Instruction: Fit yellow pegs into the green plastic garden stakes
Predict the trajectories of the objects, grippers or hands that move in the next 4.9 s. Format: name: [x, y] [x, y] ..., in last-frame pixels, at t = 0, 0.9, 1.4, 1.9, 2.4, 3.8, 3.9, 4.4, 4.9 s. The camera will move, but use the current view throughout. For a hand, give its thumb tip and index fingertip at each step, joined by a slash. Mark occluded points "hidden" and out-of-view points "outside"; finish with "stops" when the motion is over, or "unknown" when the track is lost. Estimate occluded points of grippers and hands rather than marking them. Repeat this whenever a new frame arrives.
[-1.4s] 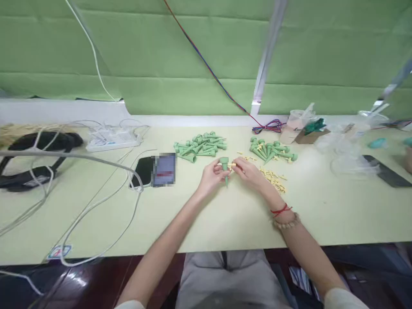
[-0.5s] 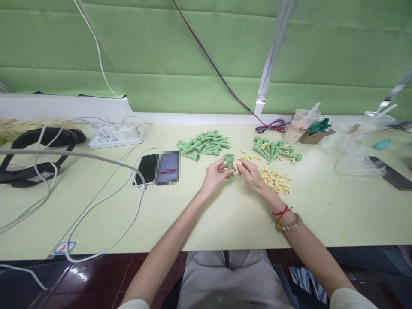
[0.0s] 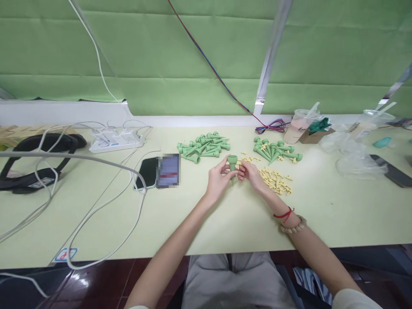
green plastic garden stake: [232, 167] [235, 162] [265, 153] stops
small yellow peg: [238, 167] [244, 160] [266, 147] stops
green plastic garden stake: [192, 158] [192, 158] [193, 157] [198, 161] [222, 157] [217, 168] [217, 169] [226, 168] [231, 170]
left hand: [238, 172]/[233, 156] [231, 168]/[229, 157] [199, 164]/[200, 154] [201, 163]/[204, 159] [213, 153]/[214, 151] [215, 159]/[217, 160] [215, 160]/[217, 161] [226, 165]/[225, 160] [231, 169]/[230, 161]
right hand: [241, 159]/[245, 172] [237, 159]/[236, 161] [281, 148]/[282, 149] [266, 154]/[274, 145] [242, 174]/[241, 167] [232, 169]/[232, 166] [233, 168]/[233, 164] [239, 161]/[237, 159] [238, 162]/[237, 161]

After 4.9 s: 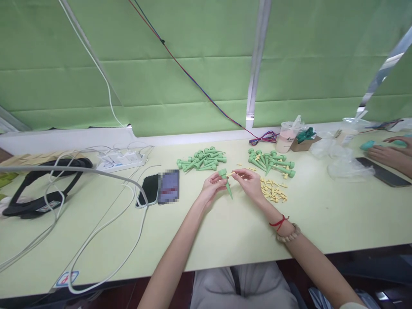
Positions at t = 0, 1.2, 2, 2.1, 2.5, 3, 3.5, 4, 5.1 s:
left hand: [228, 180]/[226, 173] [229, 180]/[227, 174] [229, 181]/[226, 173] [228, 179]/[227, 173] [231, 183]/[230, 180] [233, 182]/[231, 179] [226, 174]/[226, 185] [227, 174]/[230, 184] [230, 176]/[232, 178]
right hand: [233, 174]/[232, 173] [233, 175]/[234, 175] [230, 175]/[229, 176] [230, 175]/[228, 171] [233, 179]/[229, 181] [232, 176]/[234, 188] [230, 181]/[231, 181] [232, 179]/[229, 178] [231, 178]/[233, 185]

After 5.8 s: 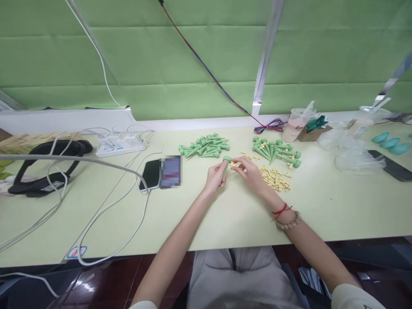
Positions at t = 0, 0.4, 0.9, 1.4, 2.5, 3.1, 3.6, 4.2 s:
left hand: [229, 160]/[230, 170] [232, 161]/[233, 171] [230, 161]/[232, 164] [235, 163]/[236, 163] [230, 160]/[233, 172] [227, 160]/[229, 169] [231, 161]/[232, 170] [228, 161]/[230, 166]
right hand: [233, 168]/[231, 162] [234, 165]/[236, 165] [232, 165]/[233, 168] [235, 163]/[237, 175] [235, 168]/[236, 168] [231, 169]/[232, 168] [232, 170]/[233, 170] [232, 169]/[233, 174]

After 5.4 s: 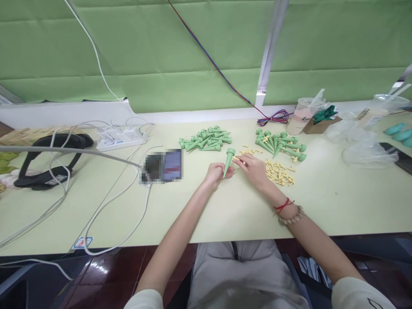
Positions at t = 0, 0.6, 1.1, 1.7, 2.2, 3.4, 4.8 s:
green plastic garden stake: [229, 160] [229, 161] [229, 161] [228, 161] [228, 165] [228, 171] [222, 173]
small yellow peg: [236, 159] [235, 158] [236, 158] [236, 159] [235, 160] [232, 165] [228, 168]
left hand: [227, 172]/[227, 170] [223, 172]/[220, 168] [222, 166]/[215, 165] [222, 167]/[214, 166] [222, 170]/[218, 168] [228, 155]/[231, 161] [225, 155]/[227, 165]
right hand: [235, 160]/[235, 161] [235, 161]/[233, 158] [235, 160]/[233, 158] [235, 160]/[234, 159] [235, 161]/[232, 161] [232, 165]/[236, 174] [227, 172]/[229, 172]

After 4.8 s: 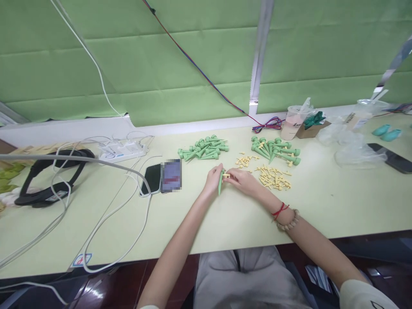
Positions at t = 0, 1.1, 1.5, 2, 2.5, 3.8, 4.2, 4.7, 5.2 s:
left hand: [223, 163]/[225, 172] [227, 163]/[227, 169] [226, 163]/[228, 173] [229, 162]/[230, 170] [226, 161]/[229, 171] [221, 159]/[226, 165] [226, 165]/[229, 167] [228, 168]/[232, 168] [222, 158]/[227, 165]
right hand: [225, 179]/[227, 180] [228, 175]/[229, 180] [226, 174]/[228, 170] [228, 172]/[229, 180] [230, 173]/[230, 173] [228, 176]/[226, 171] [231, 171]/[228, 174] [229, 167]/[238, 178] [229, 173]/[226, 177]

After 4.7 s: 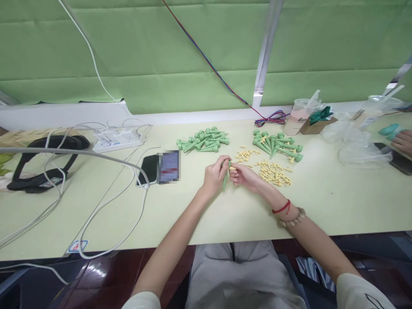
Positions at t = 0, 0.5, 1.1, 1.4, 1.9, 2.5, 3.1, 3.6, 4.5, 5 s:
green plastic garden stake: [226, 175] [221, 171] [223, 175] [222, 174] [222, 171] [221, 173] [219, 171] [219, 169] [223, 172] [225, 174]
small yellow peg: [232, 169] [227, 164] [228, 166] [227, 170] [228, 166] [226, 169] [226, 167] [225, 164] [229, 168] [229, 170]
left hand: [228, 162]/[232, 161] [222, 151]/[227, 159] [225, 160]/[228, 161] [225, 161]/[227, 162] [221, 154]/[226, 161] [223, 158]/[226, 166] [221, 154]/[227, 163] [220, 152]/[227, 160] [227, 157]/[231, 164] [228, 161]/[230, 158]
right hand: [229, 161]/[237, 173] [228, 167]/[225, 170] [228, 165]/[229, 176] [226, 165]/[227, 176] [226, 166]/[227, 175] [225, 171]/[227, 175] [227, 168]/[225, 168] [225, 168]/[225, 169] [230, 168]/[226, 171] [230, 163]/[233, 176]

